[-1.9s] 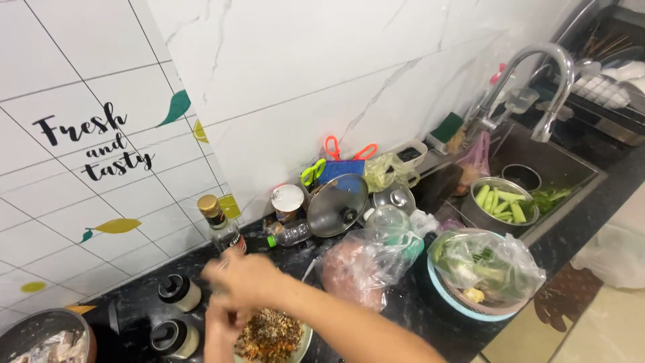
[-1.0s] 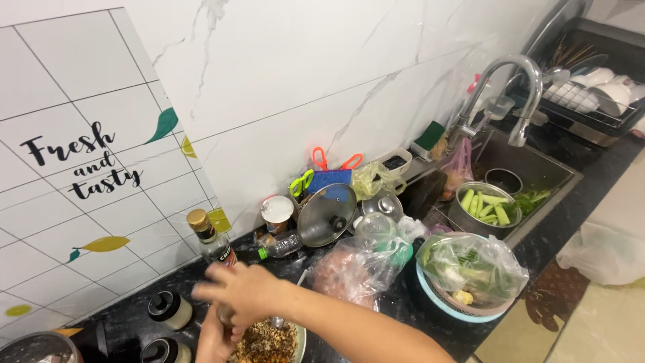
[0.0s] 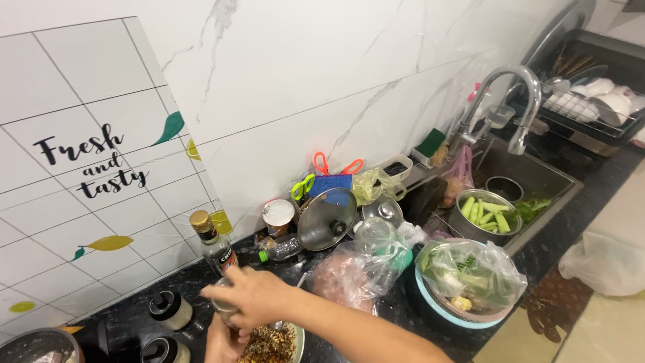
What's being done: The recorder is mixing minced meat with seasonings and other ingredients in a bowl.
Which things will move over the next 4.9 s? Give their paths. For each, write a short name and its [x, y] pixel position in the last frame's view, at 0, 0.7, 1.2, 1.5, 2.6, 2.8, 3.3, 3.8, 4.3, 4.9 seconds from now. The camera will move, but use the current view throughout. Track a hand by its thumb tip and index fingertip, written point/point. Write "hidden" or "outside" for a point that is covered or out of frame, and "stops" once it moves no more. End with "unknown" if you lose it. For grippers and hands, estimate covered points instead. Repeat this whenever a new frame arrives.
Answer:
steel and glass pepper grinder: [225, 302] [227, 306] [248, 294] [249, 304] [284, 292] [285, 292] [262, 297] [256, 290] [254, 306] [244, 302]
left hand: [220, 305]/[237, 305] [225, 304]/[240, 309] [225, 307]/[251, 299] [226, 328]/[239, 317] [262, 332]/[246, 317] [249, 321]/[238, 320] [240, 310]/[243, 326] [227, 302]/[250, 303] [215, 302]/[237, 298] [219, 302]/[240, 299]
right hand: [228, 321]/[220, 284] [232, 323]/[216, 282] [244, 299]/[253, 259] [248, 295]/[256, 262] [282, 292]/[284, 261] [282, 294]/[284, 261] [262, 296]/[269, 263] [257, 286]/[267, 257] [247, 276]/[262, 277] [242, 290]/[252, 268]

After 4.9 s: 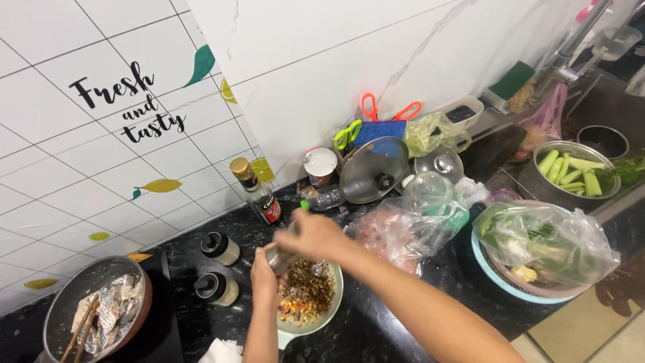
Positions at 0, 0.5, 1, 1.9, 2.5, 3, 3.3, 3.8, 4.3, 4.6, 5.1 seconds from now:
steel and glass pepper grinder: [282, 254] [285, 257] [281, 253] [320, 243] [318, 242] [291, 229] [270, 220] [245, 224] [236, 224] stops
large clear outer plastic bag: [405, 230] [405, 230] [405, 230] [405, 230] [405, 230] [405, 230] [405, 230] [405, 230] [405, 230] [405, 230] [420, 241]
left hand: [260, 250]/[279, 249] [265, 253]/[285, 257] [255, 256]/[277, 255] [284, 279]/[280, 261] [280, 266]/[281, 264] [253, 239]/[265, 232] [242, 224]/[242, 218] [241, 221]/[224, 198] [240, 228]/[225, 206] [259, 212]/[243, 200] [388, 212]/[389, 205]
right hand: [279, 245]/[290, 223] [287, 259]/[292, 222] [281, 250]/[298, 225] [315, 229]/[333, 210] [309, 240]/[327, 216] [303, 219]/[313, 210] [285, 212]/[292, 207] [265, 239]/[271, 223] [291, 231]/[290, 224] [418, 174]/[420, 171] [462, 219]/[456, 203]

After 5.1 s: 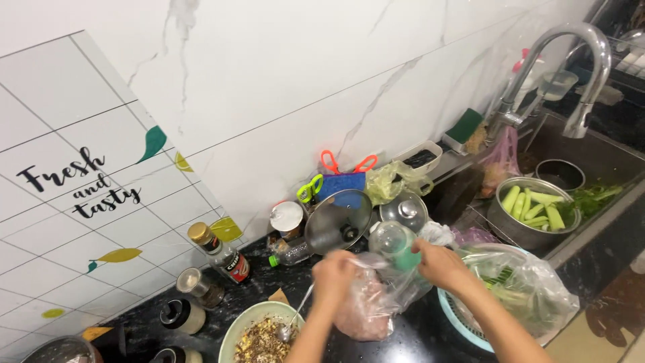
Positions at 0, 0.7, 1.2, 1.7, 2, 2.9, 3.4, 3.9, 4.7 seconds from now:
large clear outer plastic bag: [383, 290] [364, 292] [381, 288] [407, 289] [425, 312] [415, 289] [414, 306] [369, 304] [444, 210]
clear bag of minced meat: [363, 306] [352, 307] [364, 311] [396, 299] [405, 334] [409, 300] [418, 295] [477, 317] [430, 329]
left hand: [349, 263]/[349, 256] [325, 271]/[327, 272] [314, 279]/[317, 271] [330, 279]/[334, 286] [364, 280]/[367, 275] [348, 306]/[366, 311] [349, 300]/[358, 297] [306, 273]/[320, 262] [388, 214]/[385, 214]
right hand: [422, 266]/[416, 248] [355, 289]/[347, 281] [372, 285]/[373, 275] [427, 278]/[415, 250] [430, 307]/[416, 283] [444, 266]/[445, 265] [452, 257]/[453, 254] [510, 283]/[509, 274] [459, 350]/[462, 356]

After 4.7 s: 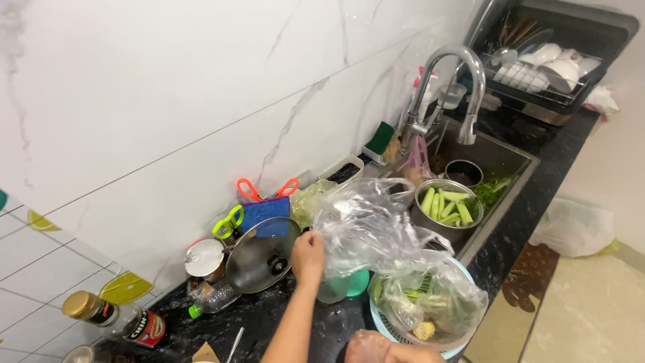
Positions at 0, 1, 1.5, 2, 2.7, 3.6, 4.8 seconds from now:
large clear outer plastic bag: [368, 224] [331, 259] stops
clear bag of minced meat: [369, 349] outside outside outside outside outside outside
left hand: [316, 236]/[314, 236] [285, 329]/[288, 309] outside/[305, 344] [305, 362]/[304, 344] [292, 356]/[283, 346] [261, 316]/[266, 315] unknown
right hand: outside [315, 357]/[308, 346] [310, 332]/[301, 324] [321, 345]/[325, 340] [337, 350]/[338, 341] [343, 316]/[349, 317] outside

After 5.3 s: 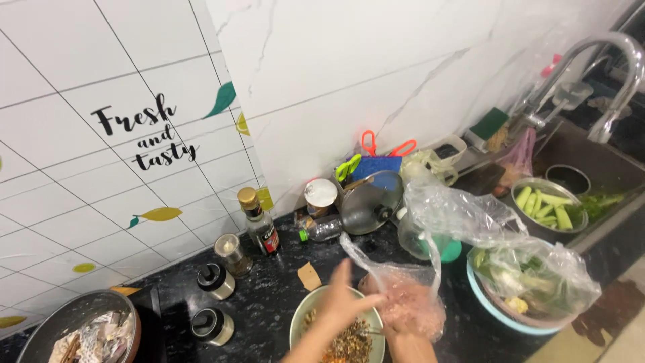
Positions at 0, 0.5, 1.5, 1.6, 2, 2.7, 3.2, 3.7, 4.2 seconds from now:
pale green bowl of chopped seasonings: [337, 333] [342, 331] [324, 332] [324, 332] [362, 318] [371, 313] stops
metal spoon: [371, 332] [371, 332] [371, 332] [371, 332] [371, 332] [371, 332] [371, 332] [408, 307] [420, 317]
clear bag of minced meat: [406, 302] [420, 302] [339, 251] [339, 251] [342, 249] [331, 250] [342, 250] [350, 246] [351, 247]
left hand: [383, 302]/[346, 262] [415, 259]/[410, 259] [292, 241]/[293, 240] [290, 239]/[290, 245] [288, 230]/[291, 236] [304, 248]/[311, 241] [307, 283]/[305, 246] [326, 265]/[318, 239] [326, 255]/[326, 245]
right hand: [393, 352]/[382, 336] [401, 343]/[393, 338] [370, 323]/[375, 319] [364, 317]/[369, 317] [400, 302]/[403, 301] [351, 245]/[356, 243] [377, 278]/[370, 259] [428, 331]/[421, 313] [436, 333]/[431, 322]

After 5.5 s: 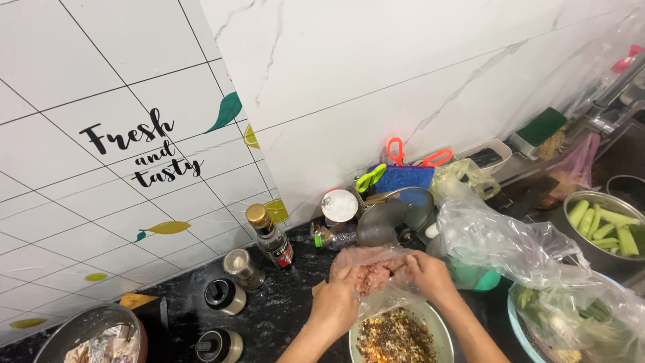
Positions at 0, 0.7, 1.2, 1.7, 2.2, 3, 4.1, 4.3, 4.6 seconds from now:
metal spoon: [399, 268] [388, 278] [395, 276] [443, 319] [421, 297] [401, 267] [400, 277] [406, 277] [437, 290]
scoop of minced meat: hidden hidden [368, 281] [409, 334] outside stops
scoop of minced meat: hidden hidden hidden hidden hidden hidden [375, 281] [378, 283] [400, 294]
left hand: [349, 298]/[351, 266] [354, 299]/[355, 265] [353, 301]/[352, 264] [364, 282]/[365, 254] [358, 276]/[360, 249] [358, 281]/[363, 252] [352, 288]/[363, 258] [350, 288]/[359, 254] [345, 266]/[358, 242]
right hand: [407, 257]/[405, 257] [401, 269]/[393, 276] [415, 265]/[404, 271] [474, 314]/[456, 313] [450, 312]/[441, 303] [410, 260]/[404, 264] [415, 270]/[404, 273] [424, 270]/[412, 274] [462, 284]/[446, 285]

